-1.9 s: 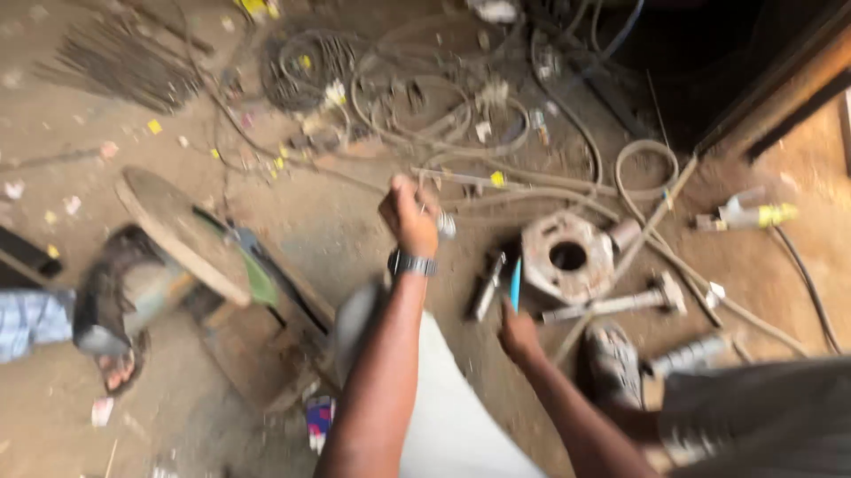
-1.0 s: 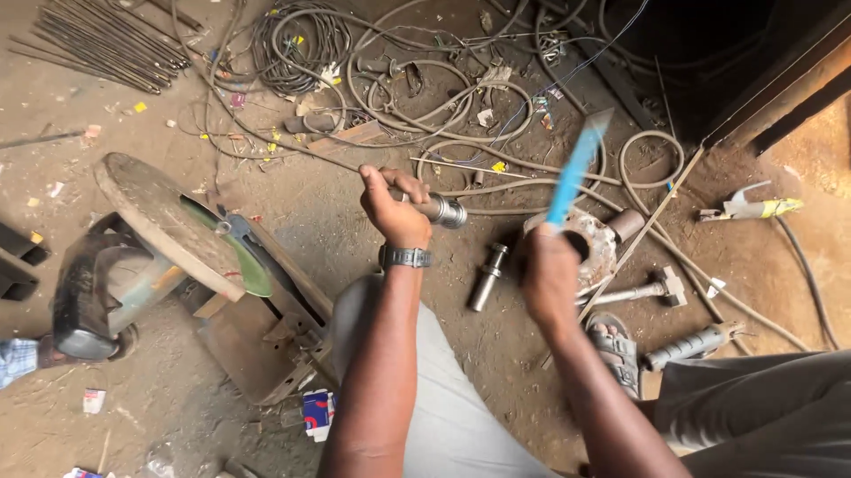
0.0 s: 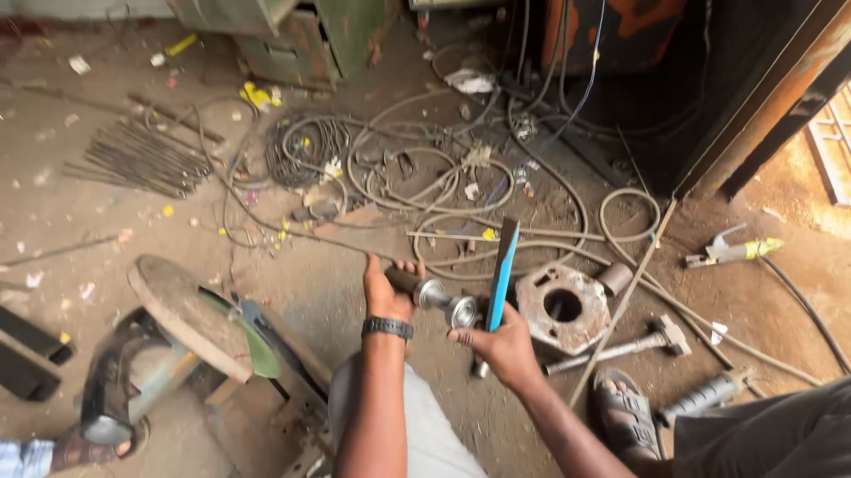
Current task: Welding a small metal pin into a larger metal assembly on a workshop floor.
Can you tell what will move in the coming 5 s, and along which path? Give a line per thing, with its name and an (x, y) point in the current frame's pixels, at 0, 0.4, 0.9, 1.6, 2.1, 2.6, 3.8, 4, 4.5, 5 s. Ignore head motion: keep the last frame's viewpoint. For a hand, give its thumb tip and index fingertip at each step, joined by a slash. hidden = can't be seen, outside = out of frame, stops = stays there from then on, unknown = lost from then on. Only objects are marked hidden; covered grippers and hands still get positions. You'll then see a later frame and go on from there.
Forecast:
steel pin and shaft assembly: (428, 292) (437, 274) (426, 281) (413, 257) (411, 252) (411, 260) (406, 264) (417, 260) (410, 264) (423, 282)
blue chisel: (501, 279) (526, 272) (494, 282) (452, 302) (483, 291) (643, 326) (585, 282) (451, 303) (523, 325) (499, 273)
left hand: (362, 253)/(392, 263) (389, 250)/(399, 240) (396, 236)/(402, 247) (362, 243)/(408, 254) (373, 238)/(415, 249) (367, 238)/(410, 246) (361, 247)/(406, 255) (376, 247)/(410, 251) (363, 249)/(408, 257) (342, 244)/(377, 259)
right hand: (451, 332)/(467, 296) (468, 312)/(480, 288) (482, 309)/(482, 328) (462, 339)/(467, 350) (482, 312)/(478, 323) (472, 297)/(477, 319) (506, 293)/(503, 309) (456, 338)/(462, 351) (470, 319)/(472, 335) (466, 312)/(476, 283)

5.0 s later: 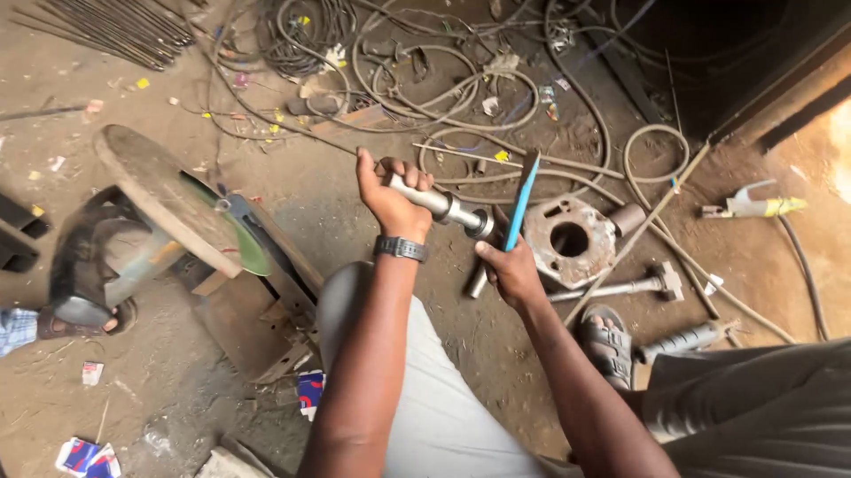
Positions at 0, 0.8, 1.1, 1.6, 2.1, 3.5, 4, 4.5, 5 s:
steel pin and shaft assembly: (441, 206) (450, 203) (440, 188) (439, 184) (448, 183) (462, 197) (529, 178) (552, 189) (577, 208)
blue chisel: (521, 206) (512, 197) (528, 196) (507, 236) (503, 269) (507, 330) stops
left hand: (357, 153)/(394, 174) (419, 140)/(426, 165) (378, 146)/(417, 161) (391, 146)/(431, 164) (393, 164)/(438, 181) (381, 149)/(409, 168) (507, 168)/(516, 166) (533, 177)/(550, 184) (577, 186)/(588, 190)
right hand: (482, 242)/(494, 214) (505, 224)/(490, 248) (507, 244)/(510, 261) (504, 269)/(500, 288) (497, 271)/(499, 280) (510, 244)/(513, 213) (544, 147)/(558, 152) (554, 157)/(578, 162) (592, 197)/(591, 189)

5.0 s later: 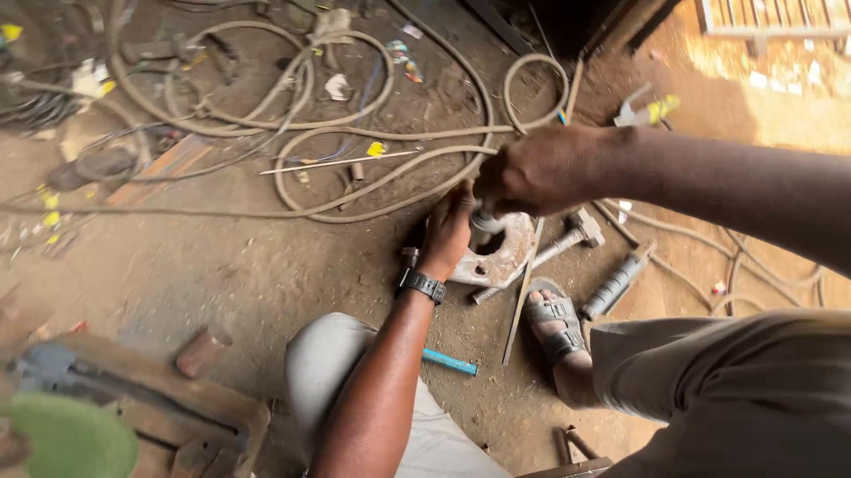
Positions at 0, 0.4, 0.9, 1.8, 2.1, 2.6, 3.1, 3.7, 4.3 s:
steel pin and shaft assembly: (485, 220) (494, 202) (511, 213) (495, 213) (495, 215) (495, 211) (494, 215) (490, 215) (486, 212)
long thin metal bar: (541, 223) (541, 223) (541, 223) (556, 234) (576, 230) (582, 226) (609, 223) (621, 225) (589, 233)
left hand: (478, 190)/(489, 183) (518, 215)/(498, 184) (524, 232)/(516, 189) (513, 231)/(498, 192) (514, 234)/(502, 193) (513, 234)/(501, 193) (510, 235)/(498, 195) (506, 237)/(494, 195) (502, 234)/(492, 194)
right hand: (502, 218)/(497, 199) (586, 185)/(588, 179) (584, 280)/(589, 280) (513, 306)/(514, 311) (541, 300)/(538, 307) (550, 300)/(548, 304) (591, 305)/(580, 305) (604, 311)/(597, 308) (550, 287)/(547, 296)

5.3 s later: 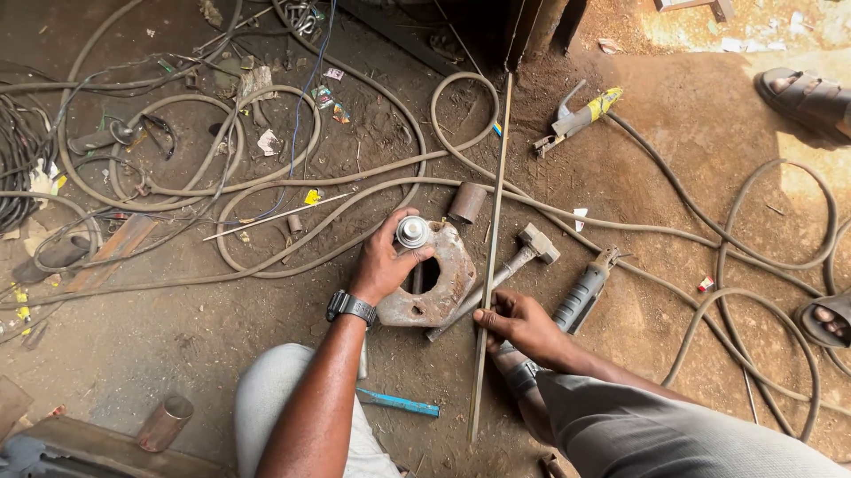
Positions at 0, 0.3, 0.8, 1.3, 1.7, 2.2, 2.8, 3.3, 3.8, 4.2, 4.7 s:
steel pin and shaft assembly: (412, 234) (396, 233) (396, 231) (395, 229) (394, 228) (390, 235) (353, 234) (319, 230) (319, 225) (295, 232) (279, 240)
long thin metal bar: (492, 255) (496, 253) (496, 251) (468, 234) (462, 242) (467, 250) (473, 242) (427, 214) (407, 216) (412, 219) (408, 230)
left hand: (431, 252)/(415, 211) (421, 252)/(403, 213) (418, 247)/(399, 212) (417, 245)/(399, 210) (417, 246)/(400, 210) (415, 251)/(397, 214) (380, 252)/(360, 215) (350, 243)/(323, 208) (350, 236)/(320, 199) (326, 242)/(296, 210) (312, 248)/(283, 216)
right hand: (476, 314)/(478, 316) (486, 315)/(484, 313) (484, 314)/(484, 316) (447, 288)/(453, 290) (436, 303)/(440, 304) (450, 307)/(455, 308) (457, 298)/(458, 299) (387, 270)/(392, 272) (367, 263)/(375, 266) (372, 276)/(381, 280) (375, 288)/(383, 292)

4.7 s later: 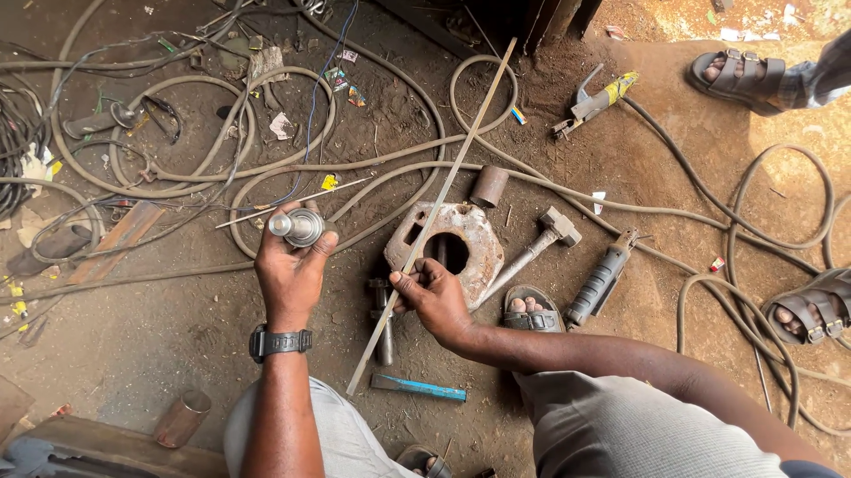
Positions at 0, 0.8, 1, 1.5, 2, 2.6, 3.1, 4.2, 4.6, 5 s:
steel pin and shaft assembly: (300, 228) (303, 223) (312, 217) (334, 215) (469, 215) (459, 217) (442, 215) (465, 215) stops
long thin metal bar: (432, 215) (443, 188) (446, 181) (437, 184) (443, 169) stops
grey-handled welding clamp: (600, 279) (600, 279) (600, 279) (600, 279) (613, 267) (645, 276) outside hidden hidden hidden
electrode holder with yellow tape: (594, 104) (594, 104) (594, 104) (594, 104) (594, 104) (594, 104) (594, 104) (577, 99) (648, 143) (702, 198)
left hand: (335, 236)/(303, 203) (336, 230)/(305, 198) (344, 224)/(314, 193) (365, 225)/(335, 191) (487, 231)/(475, 197) (482, 231)/(470, 201) (467, 227)/(452, 200) (487, 224)/(470, 204) (482, 226)/(465, 202) (482, 225)/(464, 200)
right hand: (396, 276)/(402, 281) (404, 240)/(409, 243) (404, 241)/(407, 248) (403, 239)/(425, 246) (567, 262)/(597, 250) (610, 286)/(617, 286) outside (575, 101)/(561, 77) (654, 174)/(645, 159) (687, 209)/(670, 198)

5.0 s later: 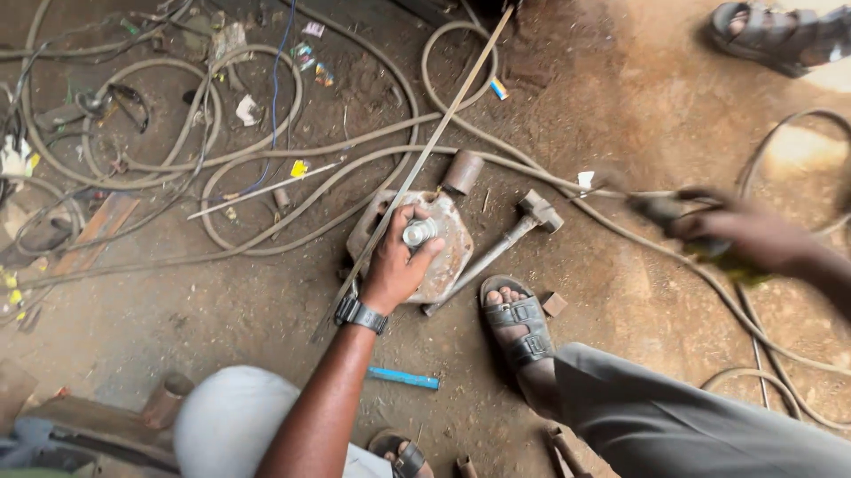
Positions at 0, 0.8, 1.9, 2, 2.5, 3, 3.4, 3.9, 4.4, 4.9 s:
steel pin and shaft assembly: (420, 234) (421, 235) (430, 225) (433, 221) (442, 216) stops
electrode holder with yellow tape: (691, 226) (529, 264) (543, 273) (559, 264) (569, 257) (549, 262) (543, 259) (542, 261) (550, 273) (549, 255)
left hand: (439, 242)/(422, 215) (437, 241)/(426, 221) (426, 233)/(431, 207) (428, 229)/(432, 205) (444, 223)/(441, 199) stops
right hand: (684, 228)/(676, 207) (519, 291)/(532, 250) (534, 277)/(540, 257) (543, 275)/(551, 254) (562, 327)/(577, 254) (541, 331)/(547, 251) (538, 327)/(542, 250) (537, 329)/(539, 253) (537, 328)/(546, 250) (538, 327)/(551, 249)

